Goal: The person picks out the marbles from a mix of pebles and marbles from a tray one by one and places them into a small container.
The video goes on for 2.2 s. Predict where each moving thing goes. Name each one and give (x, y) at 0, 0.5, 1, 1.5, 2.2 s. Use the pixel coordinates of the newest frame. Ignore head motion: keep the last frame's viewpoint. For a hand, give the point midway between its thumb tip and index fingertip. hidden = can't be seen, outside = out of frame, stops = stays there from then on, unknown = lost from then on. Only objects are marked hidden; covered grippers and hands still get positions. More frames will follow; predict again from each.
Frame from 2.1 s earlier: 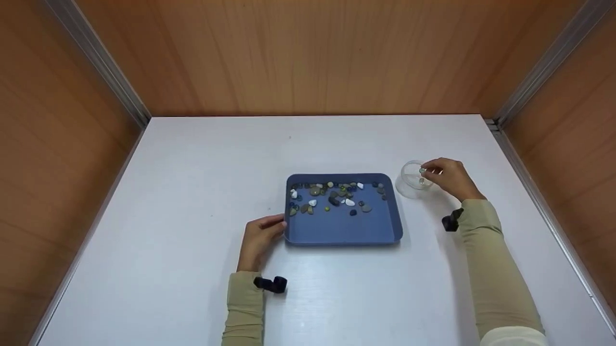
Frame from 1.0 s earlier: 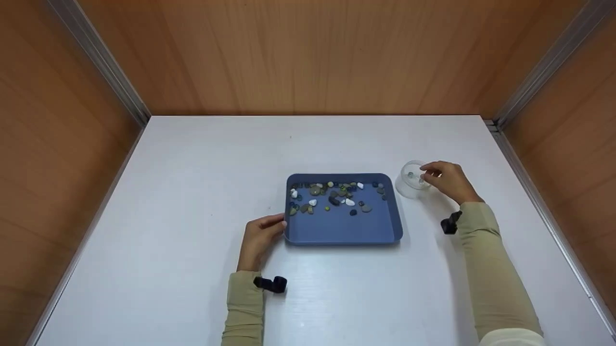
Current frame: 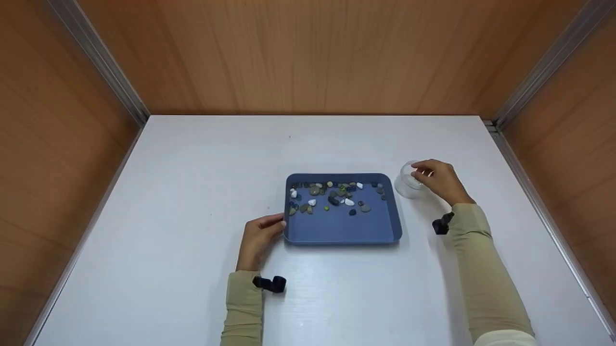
right hand: (408, 171) (400, 172) (390, 173) (382, 174) (368, 175)

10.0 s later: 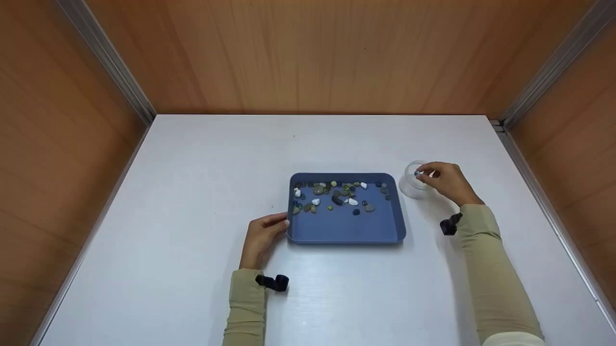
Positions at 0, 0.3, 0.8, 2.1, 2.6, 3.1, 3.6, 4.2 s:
blue glass marble: (417, 173) (418, 174) (420, 175) (404, 188) (404, 188) (404, 188) hidden hidden
right hand: (413, 175) (414, 175) (415, 176) (411, 178) (402, 177) (392, 176) (379, 176) (364, 178)

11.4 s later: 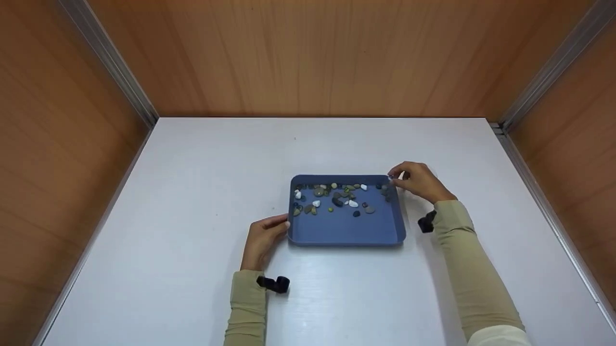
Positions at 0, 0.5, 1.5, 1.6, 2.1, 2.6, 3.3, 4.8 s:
blue glass marble: (391, 179) (398, 178) (413, 176) (414, 177) (418, 180) (412, 176) hidden hidden
right hand: (386, 179) (395, 179) (409, 178) (410, 178) (413, 178) (413, 179) (405, 180) (376, 177)

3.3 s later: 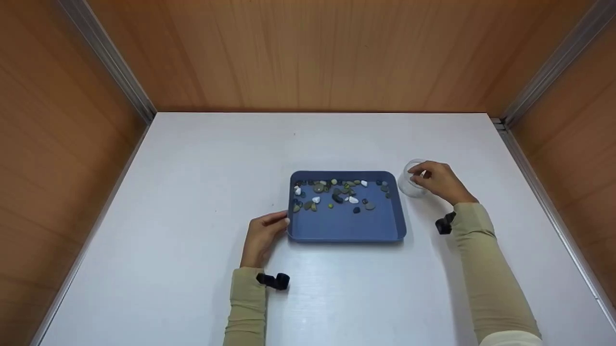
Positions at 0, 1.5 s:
right hand: (406, 176) (377, 173)

